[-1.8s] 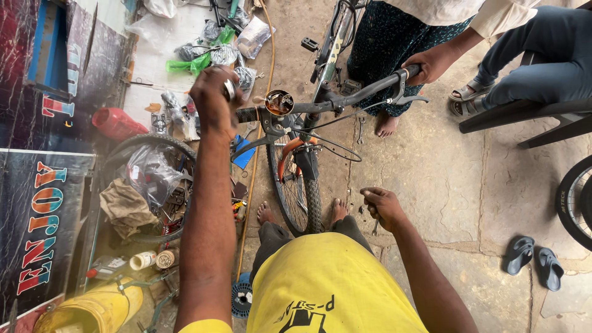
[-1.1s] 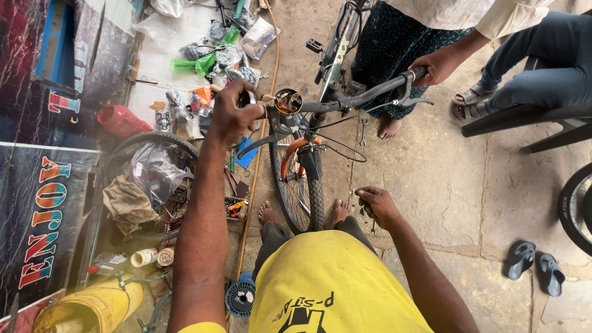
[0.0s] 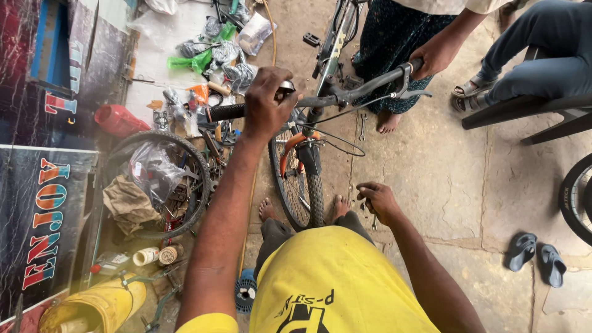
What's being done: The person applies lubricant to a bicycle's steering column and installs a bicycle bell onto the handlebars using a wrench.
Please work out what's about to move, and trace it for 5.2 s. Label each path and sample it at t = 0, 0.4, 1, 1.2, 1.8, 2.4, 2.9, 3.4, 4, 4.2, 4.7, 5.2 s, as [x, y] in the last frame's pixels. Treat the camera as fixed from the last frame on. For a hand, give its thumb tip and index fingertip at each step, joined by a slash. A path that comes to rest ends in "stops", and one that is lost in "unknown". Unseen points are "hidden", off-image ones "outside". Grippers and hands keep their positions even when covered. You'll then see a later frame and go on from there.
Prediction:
small steel wrench: [374, 219] [373, 218] [370, 219] [362, 205] hidden hidden hidden hidden hidden hidden hidden hidden
left hand: [302, 94]/[290, 79] [300, 112]/[289, 82] [294, 110]/[281, 79] [298, 108]/[282, 79] [302, 108]/[284, 76] [297, 103]/[282, 71] [291, 104]/[277, 69] [291, 106]/[277, 66] stops
right hand: [364, 191]/[359, 190] [361, 189]/[356, 187] [355, 190]/[350, 188] [345, 180]/[341, 176] [318, 109]/[311, 104] [289, 85]/[285, 81] [284, 88]/[282, 86] [285, 88]/[288, 84] [280, 85]/[288, 84] [279, 84]/[293, 83] [285, 84]/[295, 84] [286, 86]/[295, 84]

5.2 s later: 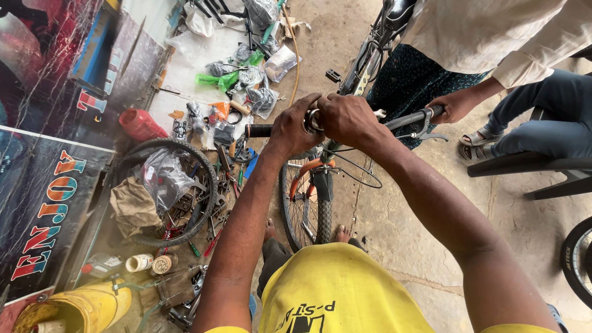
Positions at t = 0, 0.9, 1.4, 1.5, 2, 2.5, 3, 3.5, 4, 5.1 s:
left hand: [323, 132]/[317, 93] [324, 136]/[319, 91] [325, 136]/[316, 87] [324, 135]/[316, 86] [322, 137]/[311, 86] [320, 137]/[313, 83] [322, 139]/[314, 87] [321, 137]/[314, 89] [322, 137]/[314, 88] [304, 140]/[293, 113]
right hand: [321, 113]/[329, 112] [320, 109]/[334, 118] [320, 121]/[321, 111] [318, 122]/[317, 107] [313, 118]/[315, 108] [317, 118]/[322, 109] [314, 120]/[325, 116] [314, 118]/[326, 113] [315, 118]/[326, 115] [361, 168]/[357, 164]

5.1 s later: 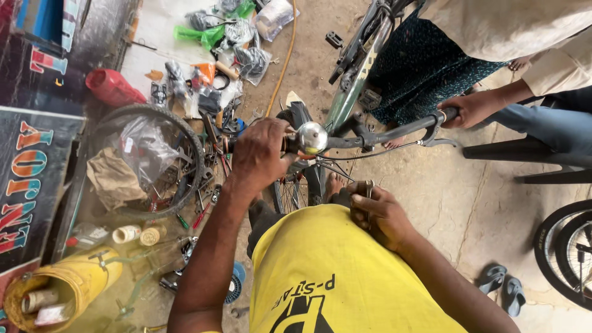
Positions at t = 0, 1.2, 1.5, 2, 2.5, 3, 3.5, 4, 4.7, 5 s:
small steel wrench: [369, 191] hidden hidden [340, 97] [330, 103] [334, 145] [337, 143] [372, 146] [333, 137] [329, 148]
left hand: [296, 154]/[285, 125] [318, 160]/[301, 112] [319, 158]/[302, 115] [319, 158]/[303, 116] [317, 158]/[302, 117] [319, 160]/[303, 123] [314, 161]/[299, 118] [292, 156]/[283, 122] [316, 157]/[311, 115] [315, 156]/[310, 116]
right hand: [359, 191]/[355, 183] [325, 123]/[320, 122] [324, 126]/[325, 128] [335, 108]/[335, 87] [322, 104]/[328, 90] [344, 144]/[334, 153] [349, 145]/[338, 153] [379, 152]/[369, 155] [338, 151]/[336, 134] [333, 162]/[332, 144]

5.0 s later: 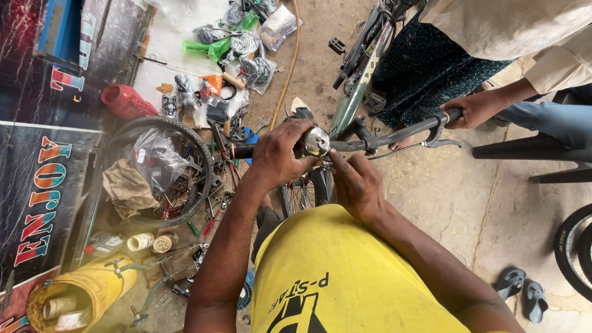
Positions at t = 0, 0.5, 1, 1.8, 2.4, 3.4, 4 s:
small steel wrench: [330, 153] [328, 148] [332, 148] [354, 89] [337, 129] [337, 134] [337, 141]
left hand: [318, 160]/[312, 121] [320, 158]/[312, 122] [322, 160]/[315, 124] [329, 164]/[313, 124] [338, 160]/[310, 117] stops
right hand: [335, 166]/[333, 148] [325, 163]/[321, 150] [338, 158]/[334, 145] [369, 90]/[359, 86] [348, 119]/[343, 122] [349, 128]/[347, 132] [343, 140]/[339, 145]

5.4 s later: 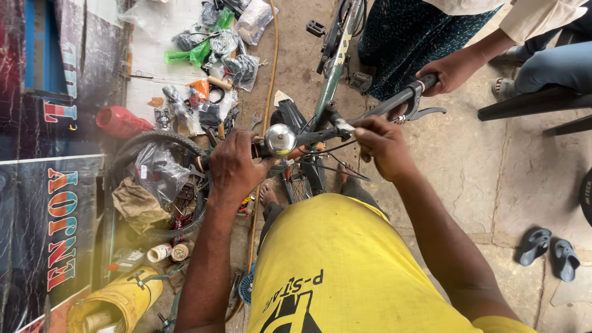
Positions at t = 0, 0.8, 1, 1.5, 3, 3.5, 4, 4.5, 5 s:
small steel wrench: [350, 128] [300, 134] [297, 131] [290, 125] [293, 119] [323, 85] [335, 79] stops
left hand: [278, 162]/[256, 132] [290, 160]/[271, 120] [292, 160]/[270, 118] [297, 158]/[274, 118] [277, 162]/[253, 131] [273, 160]/[255, 131] [297, 154]/[279, 118] [291, 143]/[262, 127] [262, 142]/[255, 140]
right hand: [357, 131]/[350, 129] [304, 136]/[303, 137] [302, 130]/[299, 131] [285, 117]/[310, 117] [285, 93]/[291, 98] [328, 58]/[327, 79] [341, 59]/[331, 78] stops

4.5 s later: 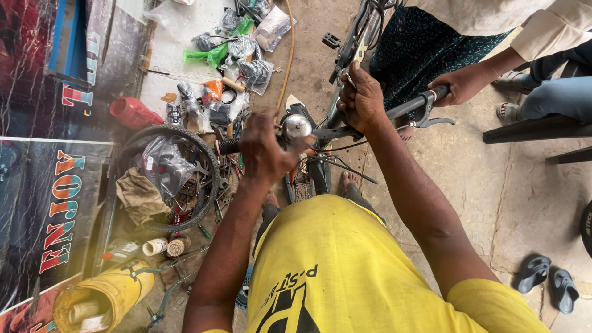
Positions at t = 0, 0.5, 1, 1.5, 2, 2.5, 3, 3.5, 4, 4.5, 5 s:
small steel wrench: [350, 80] [349, 82] [348, 82] [347, 81] [344, 83] [342, 82] [322, 91] [353, 109] [364, 110] [357, 116] [335, 120]
left hand: [305, 134]/[278, 117] [278, 129]/[270, 129] [306, 149]/[299, 110] [316, 144]/[302, 113] [320, 138]/[299, 112] [288, 149]/[270, 122] [311, 152]/[301, 113] [313, 117]/[302, 122] [277, 118]/[267, 119] [267, 135]/[268, 124] [268, 133]/[267, 125]
right hand: [357, 61]/[346, 79] [356, 62]/[346, 79] [357, 62]/[345, 80] [354, 63]/[346, 81] [351, 63]/[345, 81] [348, 61]/[346, 77] [336, 87]/[328, 97] [367, 103]/[360, 108] [383, 107]/[375, 112] [372, 108]/[365, 114] [353, 115]/[345, 118]

